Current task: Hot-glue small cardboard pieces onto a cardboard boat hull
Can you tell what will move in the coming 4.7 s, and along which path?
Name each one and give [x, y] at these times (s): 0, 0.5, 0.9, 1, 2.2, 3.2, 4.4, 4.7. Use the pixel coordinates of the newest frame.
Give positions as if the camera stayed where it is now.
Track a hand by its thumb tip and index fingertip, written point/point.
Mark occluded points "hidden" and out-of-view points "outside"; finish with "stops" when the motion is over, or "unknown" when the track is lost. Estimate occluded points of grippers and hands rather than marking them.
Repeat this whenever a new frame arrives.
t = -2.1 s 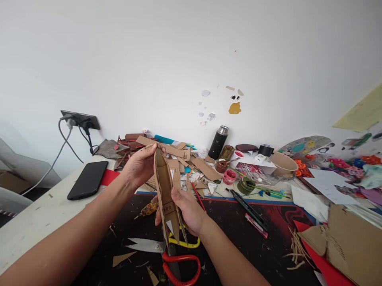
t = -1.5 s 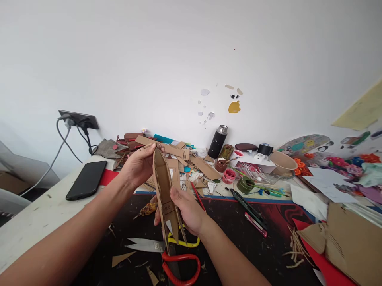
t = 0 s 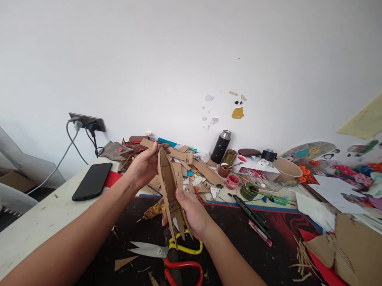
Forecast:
brown cardboard boat hull: [171, 195] [169, 197] [169, 198] [169, 197] [168, 197] [172, 177] [180, 164] [181, 168]
left hand: [159, 140]/[166, 145] [163, 146]/[162, 149] [163, 146]/[163, 150] [163, 146]/[163, 150] [163, 144]/[163, 150] [178, 157]/[174, 158] [153, 138]/[178, 147] [152, 135]/[175, 149]
right hand: [177, 184]/[158, 201] [176, 185]/[159, 202] [175, 186]/[160, 206] [175, 186]/[160, 205] [174, 187]/[159, 207] [183, 178]/[166, 195] [207, 166]/[198, 180] [208, 165]/[199, 180]

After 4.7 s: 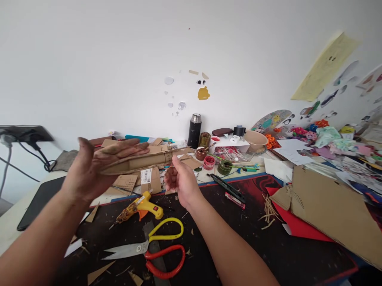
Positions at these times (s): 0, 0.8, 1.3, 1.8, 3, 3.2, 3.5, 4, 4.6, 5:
brown cardboard boat hull: [143, 162] [152, 181] [153, 181] [153, 182] [145, 188] [142, 194] [144, 195] [147, 197] [140, 203] [138, 205]
left hand: [81, 133]/[131, 143] [156, 180]/[159, 163] [157, 175]/[160, 168] [156, 175]/[160, 164] [149, 173]/[151, 158] [152, 171]/[149, 159] [151, 170]/[148, 162] [149, 172]/[148, 166] [145, 174]/[145, 169] [144, 172]/[145, 168]
right hand: [172, 152]/[170, 170] [156, 164]/[158, 174] [157, 163]/[156, 174] [156, 164]/[157, 176] [149, 175]/[152, 177] [147, 177]/[152, 180] [146, 178]/[152, 180] [150, 173]/[151, 177] [152, 173]/[155, 175] [153, 174]/[155, 178]

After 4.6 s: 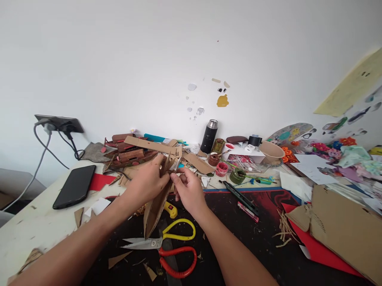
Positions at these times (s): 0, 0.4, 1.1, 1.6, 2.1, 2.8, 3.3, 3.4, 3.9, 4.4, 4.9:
brown cardboard boat hull: [158, 199] [157, 201] [154, 206] [154, 208] [150, 207] [124, 187] [123, 184] [122, 183] [114, 191] [125, 186] [148, 158]
yellow hot glue gun: [169, 208] [169, 208] [169, 208] [169, 208] [169, 208] [153, 200] [152, 202] [152, 197] [186, 166] [184, 165] [180, 168]
left hand: [164, 173]/[165, 168] [164, 170]/[165, 167] [164, 173]/[167, 169] [165, 174]/[167, 171] [169, 168]/[170, 170] [147, 146]/[146, 151] [146, 145]/[144, 151] [142, 143]/[143, 146] [146, 149]/[143, 159] [148, 154]/[148, 150] [148, 159]/[151, 151]
right hand: [171, 173]/[172, 174] [172, 174]/[172, 178] [174, 177]/[171, 184] [174, 179]/[172, 185] [175, 170]/[174, 180] [151, 205]/[165, 201] [157, 210]/[169, 209] [156, 204]/[166, 204] [181, 167]/[184, 176] [181, 166]/[181, 176] [176, 170]/[175, 182]

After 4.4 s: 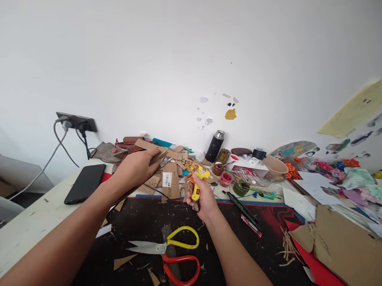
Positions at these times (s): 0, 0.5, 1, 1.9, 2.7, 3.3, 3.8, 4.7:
brown cardboard boat hull: [135, 188] [158, 163] [166, 164] stops
yellow hot glue gun: [196, 172] [193, 175] stops
left hand: [159, 159]/[159, 155] [159, 163]/[161, 156] [163, 167]/[165, 162] stops
right hand: [190, 173]/[189, 183] [186, 176]/[183, 188] [181, 180]/[182, 202] [180, 180]/[183, 203] [180, 181]/[184, 203] [180, 180]/[185, 202] [181, 181]/[185, 200] [182, 180]/[186, 198]

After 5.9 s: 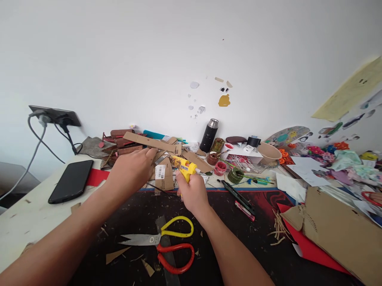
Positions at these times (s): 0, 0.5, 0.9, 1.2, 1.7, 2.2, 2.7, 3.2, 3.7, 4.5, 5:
brown cardboard boat hull: [158, 157] [159, 158] [159, 158] [160, 158] [158, 158] [158, 157] [159, 157] [158, 157] [149, 151] [128, 183] [140, 192]
yellow hot glue gun: [184, 167] [184, 167] [183, 168] [184, 167] [185, 166] [186, 166] [186, 166] [185, 166] [182, 168] [139, 214] [152, 222]
left hand: [149, 160]/[152, 157] [152, 160]/[155, 155] [153, 161]/[156, 155] [152, 161]/[155, 156] [151, 160]/[154, 155] [151, 160]/[154, 155] [151, 160]/[154, 155] [150, 160]/[154, 155] [149, 155]/[150, 148] [150, 155]/[153, 152] [160, 162]/[161, 156]
right hand: [176, 170]/[181, 190] [176, 171]/[180, 190] [175, 172]/[180, 192] [175, 171]/[180, 191] [176, 170]/[180, 190] [176, 171]/[181, 191] [176, 170]/[180, 190] [175, 172]/[179, 190] [173, 172]/[178, 190] [134, 231]/[149, 216] [157, 184]/[157, 189]

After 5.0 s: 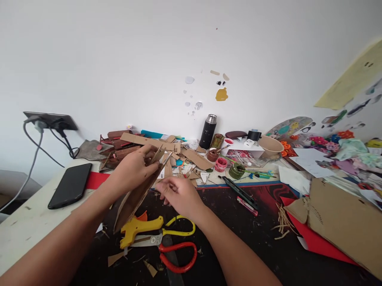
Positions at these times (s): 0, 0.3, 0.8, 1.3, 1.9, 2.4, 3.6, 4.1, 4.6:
brown cardboard boat hull: [138, 193] [146, 204] [151, 206] [150, 210] [144, 213] [145, 212] [140, 212] [138, 211] [134, 216]
left hand: [158, 162]/[158, 155] [164, 168]/[162, 162] [164, 169]/[162, 167] [166, 172]/[164, 169] [168, 169]/[163, 172] [168, 168]/[166, 171] [168, 166]/[164, 171] [167, 169]/[165, 172] [167, 170]/[165, 175]
right hand: [154, 184]/[156, 189] [167, 171]/[167, 177] [169, 172]/[170, 176] [171, 175]/[173, 180] [169, 176]/[171, 182] [171, 172]/[173, 178] [169, 173]/[170, 179] [168, 174]/[169, 180] [167, 176]/[169, 182]

